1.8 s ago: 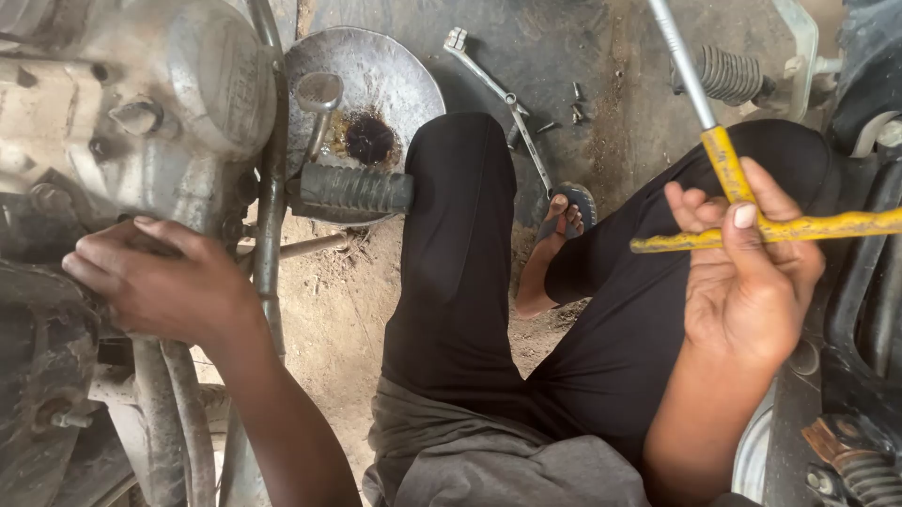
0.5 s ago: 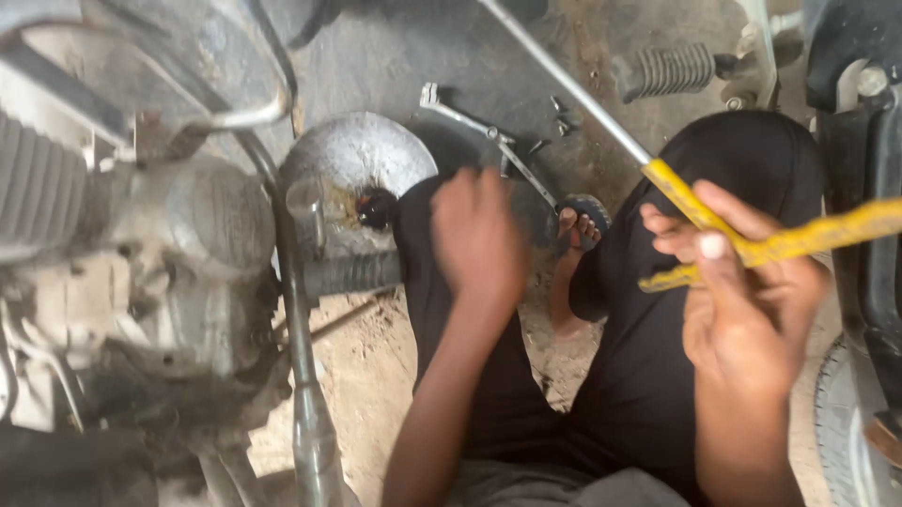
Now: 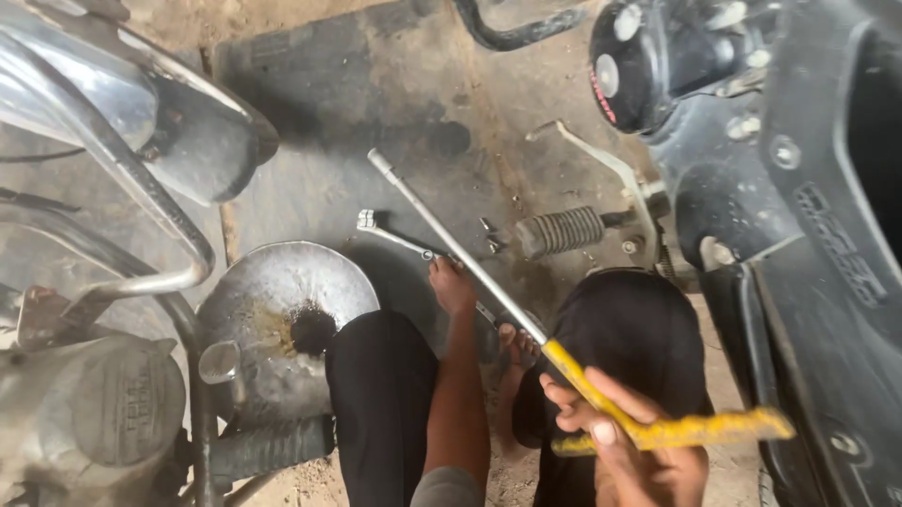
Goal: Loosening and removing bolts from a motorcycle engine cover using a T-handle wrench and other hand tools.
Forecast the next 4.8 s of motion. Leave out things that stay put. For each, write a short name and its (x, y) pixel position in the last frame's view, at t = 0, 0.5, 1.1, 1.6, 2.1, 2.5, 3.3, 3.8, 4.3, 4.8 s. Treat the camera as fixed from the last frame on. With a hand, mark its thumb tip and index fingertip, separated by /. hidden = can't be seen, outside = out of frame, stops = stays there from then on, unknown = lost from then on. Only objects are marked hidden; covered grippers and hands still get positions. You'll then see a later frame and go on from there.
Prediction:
yellow T-handle socket wrench: (547, 344) (493, 393) outside outside outside outside outside outside outside outside
left hand: (460, 263)/(453, 265) (413, 258)/(454, 257) outside outside outside outside outside outside outside outside
right hand: (600, 416)/(601, 370) (562, 464)/(552, 430) outside outside/(348, 499) outside outside outside outside outside (433, 496)/(404, 473)

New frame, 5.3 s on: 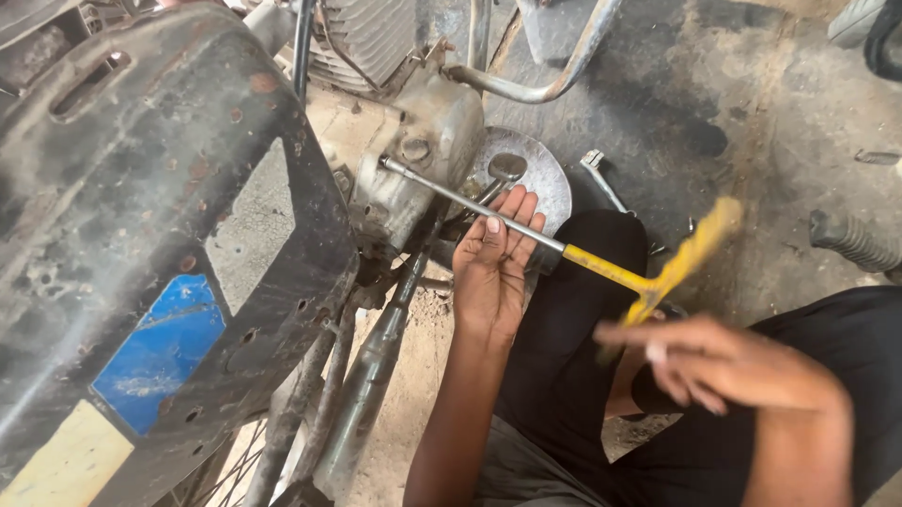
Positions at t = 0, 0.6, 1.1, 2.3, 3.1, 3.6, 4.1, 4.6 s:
yellow T-handle socket wrench: (565, 251) (591, 223) (555, 296) (588, 266) (598, 273) (718, 354) (667, 349) (600, 257)
left hand: (493, 217)/(507, 195) (493, 207)/(511, 179) (529, 246)/(531, 220) (500, 187)/(504, 207) (506, 186)/(502, 213) (534, 217)/(554, 312) (479, 214)/(520, 288) (507, 175)/(516, 207)
right hand: (666, 360)/(611, 339) (685, 288)/(679, 220) (655, 305)/(637, 289) (669, 339)/(655, 313) (681, 373)/(650, 361) (858, 404)/(825, 420) (786, 397)/(744, 413) (682, 303)/(666, 313)

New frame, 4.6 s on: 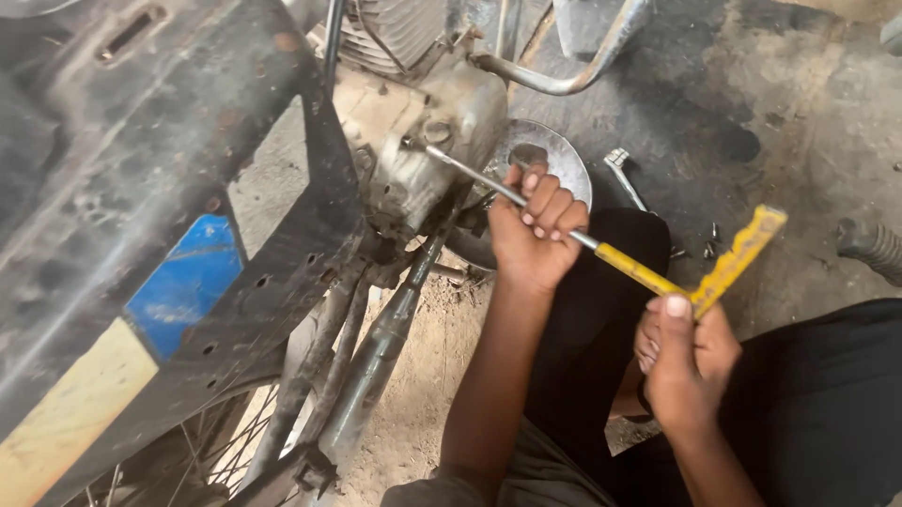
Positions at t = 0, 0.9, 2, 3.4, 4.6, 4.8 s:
yellow T-handle socket wrench: (598, 248) (571, 248) (586, 218) (617, 219) (601, 223) (590, 234)
long steel engine cover bolt: (409, 142) (409, 142) (409, 142) (409, 142) (416, 156) (407, 163)
left hand: (515, 161)/(521, 192) (488, 162)/(503, 173) (493, 250)/(500, 232) (371, 308)/(359, 297) (583, 206)/(610, 199) (566, 217)/(594, 189)
right hand: (673, 299)/(658, 309) (627, 298)/(632, 304) (644, 245)/(649, 216) (679, 246)/(681, 219) (693, 244)/(736, 185) (724, 296)/(701, 244)

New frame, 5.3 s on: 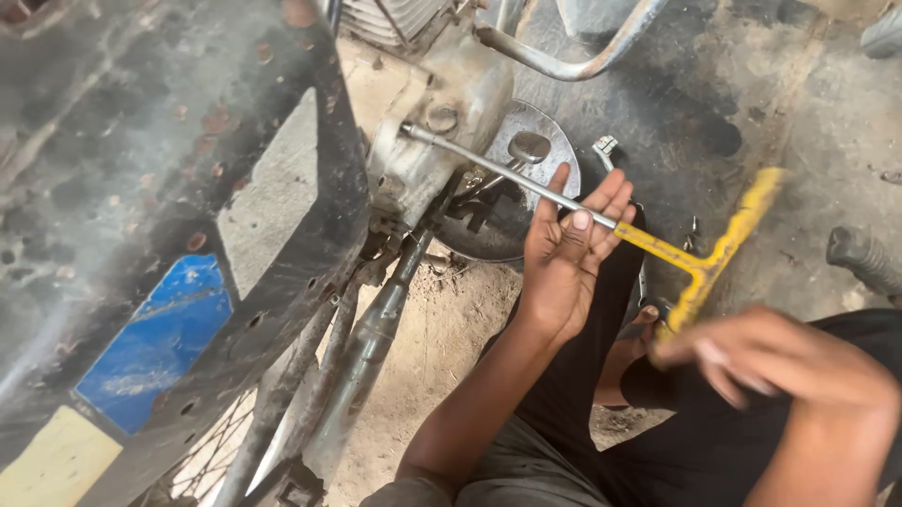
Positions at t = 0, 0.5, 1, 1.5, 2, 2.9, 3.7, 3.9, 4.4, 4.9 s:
yellow T-handle socket wrench: (617, 227) (621, 221) (611, 220) (609, 201) (611, 207) (606, 213) (628, 193) (632, 204) (601, 231) (605, 221)
long steel engine cover bolt: (404, 128) (416, 124) (412, 118) hidden hidden hidden (412, 118) (413, 116) (423, 117) (420, 108)
left hand: (582, 210)/(569, 163) (570, 202)/(557, 155) (557, 202)/(541, 160) (579, 178)/(566, 127) (576, 189)/(558, 150) (513, 149)/(554, 132) (484, 142)/(515, 111) (490, 133)/(499, 133) (482, 134)/(476, 132) (480, 129)/(408, 105)
right hand: (723, 354)/(681, 353) (836, 294)/(831, 212) (758, 254)/(737, 233) (424, 148)/(426, 125) (428, 151)/(431, 135) (428, 169)/(436, 114) (609, 214)/(624, 199) (623, 233)/(641, 195) (594, 251)/(582, 213) (589, 241)/(603, 231)

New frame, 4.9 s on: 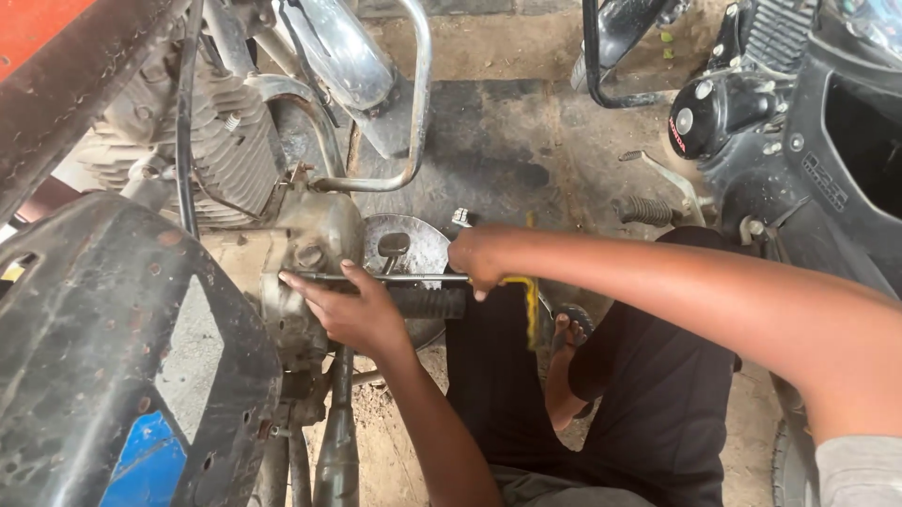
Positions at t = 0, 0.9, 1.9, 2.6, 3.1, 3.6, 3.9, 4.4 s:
yellow T-handle socket wrench: (482, 279) (497, 274) (655, 235) (634, 258) (537, 329) (527, 386) (474, 396) (446, 378)
long steel engine cover bolt: (283, 276) (309, 267) (532, 174) hidden hidden hidden hidden hidden
left hand: (346, 263)/(276, 276) (380, 270)/(322, 272) (521, 187)/(518, 185) (517, 264)/(512, 251) (474, 280)/(482, 243) (395, 345)/(427, 333) (386, 378)/(409, 370) (359, 378)/(381, 372)
right hand: (483, 298)/(489, 285) (495, 293)/(501, 278) (628, 235)/(632, 211) (629, 265)/(631, 252) (554, 312)/(529, 303) (601, 447)/(542, 358) (522, 401)/(494, 383) (486, 366)/(466, 366)

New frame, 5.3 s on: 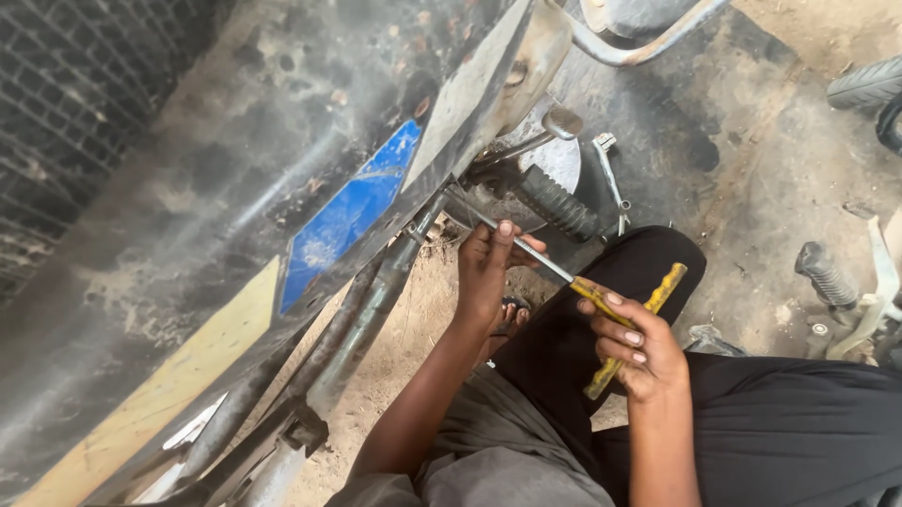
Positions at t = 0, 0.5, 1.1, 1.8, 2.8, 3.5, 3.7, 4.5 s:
left hand: (506, 222)/(520, 235) (505, 229)/(517, 238) (489, 221)/(517, 232) (556, 280)/(577, 266) (554, 274)/(574, 260) (557, 274)/(563, 244) (563, 275)/(573, 261) (574, 268)/(575, 273)
right hand: (613, 299)/(583, 288) (609, 304)/(581, 290) (599, 299)/(583, 288) (594, 315)/(608, 278) (659, 351)/(637, 322) (637, 367)/(604, 360) (652, 320)/(651, 304) (623, 356)/(603, 335)

